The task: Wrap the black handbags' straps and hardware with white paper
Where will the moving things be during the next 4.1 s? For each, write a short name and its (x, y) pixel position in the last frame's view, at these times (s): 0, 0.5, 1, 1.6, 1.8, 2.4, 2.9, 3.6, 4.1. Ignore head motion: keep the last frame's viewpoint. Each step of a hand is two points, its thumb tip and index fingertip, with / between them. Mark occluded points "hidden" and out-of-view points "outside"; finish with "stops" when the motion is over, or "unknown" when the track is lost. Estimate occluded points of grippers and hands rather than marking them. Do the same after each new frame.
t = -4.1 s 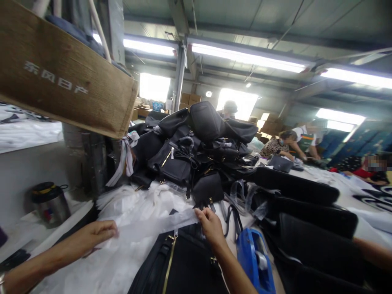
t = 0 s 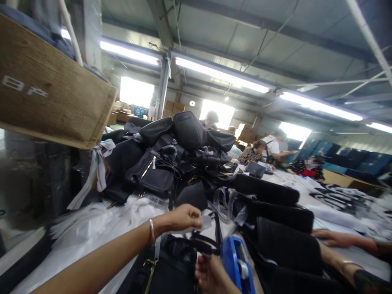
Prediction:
translucent white wrapping sleeve: (206, 221) (214, 268) (203, 253) outside (179, 271) (144, 255) (153, 258) (160, 231) (161, 225)
black backpack with gold zipper and straps: (168, 268) (165, 255) (161, 240) outside outside outside outside (135, 291) (156, 289)
left hand: (204, 223)/(198, 224) (210, 275)/(208, 271) (202, 255)/(196, 261) outside (174, 281)/(171, 282) (144, 261)/(143, 264) (145, 267)/(143, 272) (161, 232)/(163, 224) (101, 248)/(103, 245)

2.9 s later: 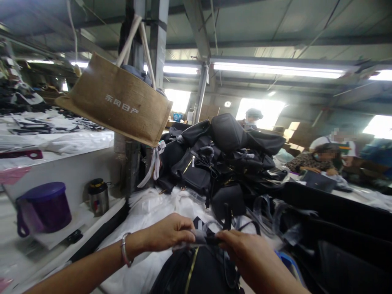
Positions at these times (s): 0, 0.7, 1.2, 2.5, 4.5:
translucent white wrapping sleeve: (200, 237) (204, 218) (203, 215) (197, 172) (208, 196)
black backpack with gold zipper and straps: (197, 274) (188, 257) (199, 267) (208, 238) (190, 262)
left hand: (195, 241)/(193, 245) (206, 218)/(207, 213) (161, 220)/(162, 218) (209, 194)/(214, 200) (210, 193)/(214, 200)
right hand: (229, 245)/(215, 240) (203, 224)/(203, 225) (246, 233)/(253, 248) (214, 204)/(219, 195) (213, 224)/(212, 229)

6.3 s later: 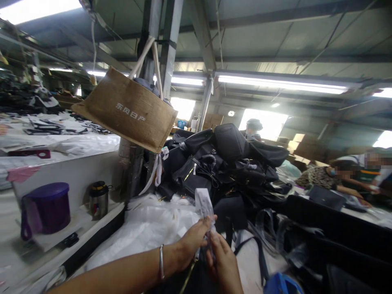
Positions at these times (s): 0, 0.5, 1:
translucent white wrapping sleeve: (205, 208) (201, 210) (205, 189)
black backpack with gold zipper and straps: (187, 281) (186, 281) (190, 273)
left hand: (209, 215)/(217, 219) (204, 204)/(208, 210) (211, 189)/(216, 197)

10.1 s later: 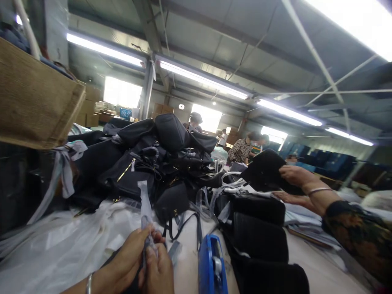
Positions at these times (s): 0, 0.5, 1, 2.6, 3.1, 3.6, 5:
translucent white wrapping sleeve: (146, 211) (149, 209) (145, 214) (150, 205) (145, 208) (148, 208) (152, 200)
black backpack with gold zipper and straps: (126, 279) outside outside outside outside outside hidden
left hand: (156, 225)/(157, 233) (146, 214)/(159, 226) (151, 226)/(153, 236) (155, 225)/(157, 232) (150, 214)/(157, 221) (153, 220)/(158, 227) (162, 209)/(165, 206)
right hand: (150, 247)/(143, 253) (153, 241)/(147, 254) (149, 241)/(144, 251) (150, 243)/(144, 249) (153, 241)/(148, 250) (150, 235)/(144, 241) (163, 227)/(157, 228)

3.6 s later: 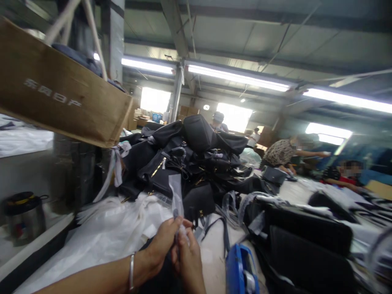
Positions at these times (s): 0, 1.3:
translucent white wrapping sleeve: (178, 204) (181, 197)
left hand: (183, 216)/(186, 223) (191, 207)/(193, 204)
right hand: (180, 230)/(174, 234) (192, 224)/(185, 224)

